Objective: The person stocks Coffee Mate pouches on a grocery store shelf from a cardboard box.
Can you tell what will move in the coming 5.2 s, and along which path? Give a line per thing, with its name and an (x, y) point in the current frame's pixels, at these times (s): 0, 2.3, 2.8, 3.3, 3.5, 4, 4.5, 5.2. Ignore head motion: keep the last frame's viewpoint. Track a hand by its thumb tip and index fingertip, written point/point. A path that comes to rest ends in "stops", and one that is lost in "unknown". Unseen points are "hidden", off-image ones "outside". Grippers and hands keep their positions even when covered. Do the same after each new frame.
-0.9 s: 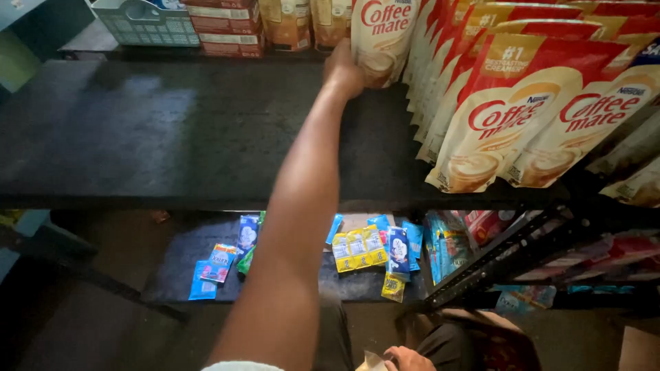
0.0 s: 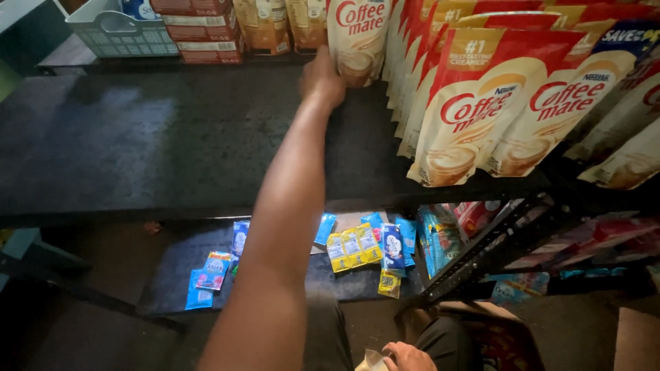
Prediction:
red and cream Coffee Mate pouch: (358, 31) hidden hidden hidden hidden hidden (378, 39) (378, 39)
Coffee Mate pouch with blue promo corner: hidden hidden hidden (516, 320) (537, 314) (502, 365) (466, 341) (411, 351)
right hand: (386, 360)/(386, 352) (459, 327)/(466, 324) (468, 339)/(471, 347) (520, 326)/(518, 319) (547, 325)/(543, 316) (558, 367)/(556, 350) (466, 364)/(460, 348) outside/(423, 352)

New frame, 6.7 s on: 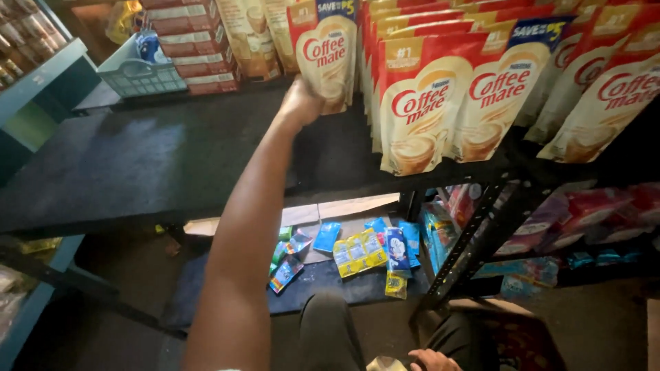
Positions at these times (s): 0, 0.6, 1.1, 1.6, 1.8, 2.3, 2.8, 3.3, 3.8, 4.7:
Coffee Mate pouch with blue promo corner: (326, 55) (339, 54) (339, 54) (334, 54) (332, 53) (336, 77) stops
left hand: (329, 94)/(330, 73) (352, 90)/(305, 69) (348, 91)/(311, 72) (336, 95)/(327, 82) (328, 92)/(321, 80) (408, 282)/(403, 251) (449, 355)/(459, 325) (362, 345)/(370, 329) (359, 341)/(365, 334) (380, 341)/(385, 334)
right hand: (411, 366)/(407, 350) (412, 363)/(413, 351) (411, 364)/(412, 352) (409, 360)/(408, 345) (409, 359)/(409, 346) (424, 334)/(414, 331) (490, 348)/(460, 327) (508, 349)/(508, 346) (478, 345)/(487, 334) (512, 336)/(509, 337)

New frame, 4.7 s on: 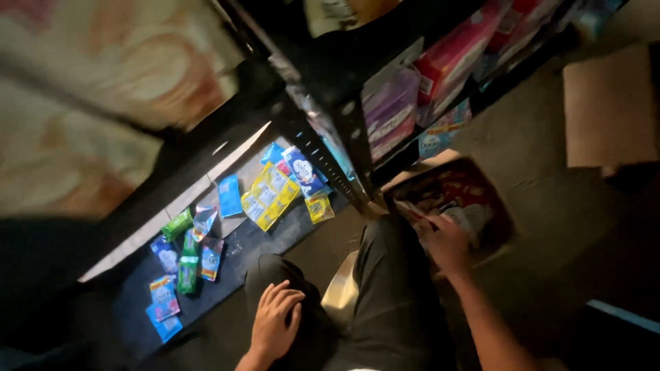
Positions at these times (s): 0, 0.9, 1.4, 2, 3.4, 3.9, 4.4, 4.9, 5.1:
red and cream Coffee Mate pouch: (418, 214) (334, 293) (332, 270) (327, 300) outside outside outside outside outside
left hand: (299, 306)/(302, 296) (327, 317)/(324, 290) (265, 293)/(286, 269) (309, 281)/(326, 272) outside outside outside outside outside
right hand: (422, 223)/(422, 221) (370, 291)/(356, 282) (351, 300)/(337, 286) (348, 302)/(344, 304) (348, 298)/(346, 282) (356, 287)/(353, 273) (356, 294)/(352, 280) stops

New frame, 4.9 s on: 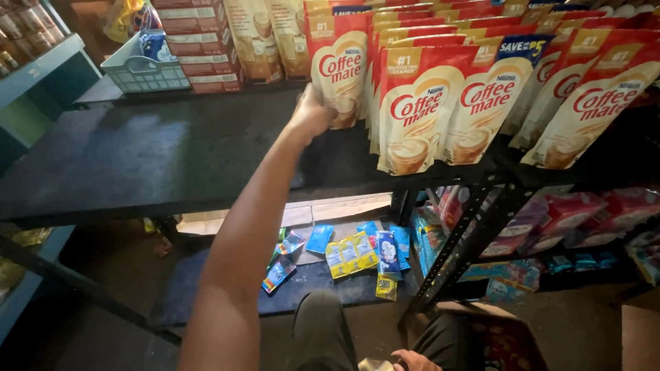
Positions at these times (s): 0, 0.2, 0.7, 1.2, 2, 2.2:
left hand: (335, 112)/(323, 88) (340, 110)/(311, 80) (335, 113)/(325, 73) (394, 268)/(384, 243) (358, 311)/(362, 303) (363, 307)/(366, 300)
right hand: (393, 365)/(392, 352) (393, 365)/(393, 354) (394, 362)/(393, 346) (502, 338)/(499, 334) (452, 341)/(455, 341) (460, 338)/(462, 338)

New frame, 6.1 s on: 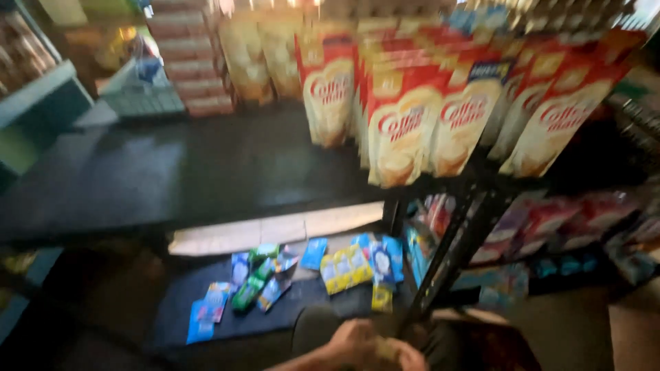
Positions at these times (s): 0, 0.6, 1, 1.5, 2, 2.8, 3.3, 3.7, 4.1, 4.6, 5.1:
red and cream Coffee Mate pouch: (384, 352) (387, 352) (393, 351) (391, 354) outside (322, 162) (328, 108) (335, 106) (337, 103) stops
left hand: (376, 350)/(374, 341) (385, 350)/(389, 341) (384, 347)/(388, 335) (375, 349)/(384, 335) (394, 356)/(408, 363) (315, 171)/(287, 143) (319, 99)/(303, 81) (328, 96)/(312, 78) (328, 97)/(304, 83) (306, 98)/(304, 92) (421, 274)/(422, 244)
right hand: (402, 364)/(389, 348) (403, 358)/(391, 343) (404, 356)/(392, 343) (397, 362)/(386, 348) outside (420, 362)/(414, 349) (401, 369)/(399, 358) outside/(395, 364) outside/(395, 365) outside/(392, 364) (403, 359)/(399, 352)

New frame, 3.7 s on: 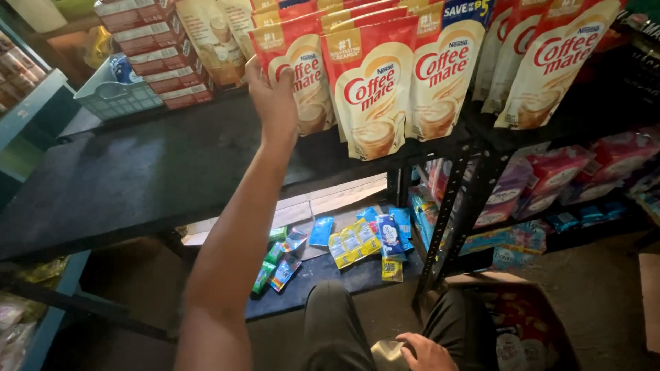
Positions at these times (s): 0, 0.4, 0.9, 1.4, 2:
left hand: (288, 67)/(268, 48) (288, 69)/(260, 56) (265, 73)/(267, 66) (405, 251)/(402, 220) (365, 298)/(369, 284)
right hand: (403, 348)/(399, 337) (402, 348)/(399, 338) (399, 348)/(396, 336) (404, 333)/(401, 326) (510, 331)/(502, 326)

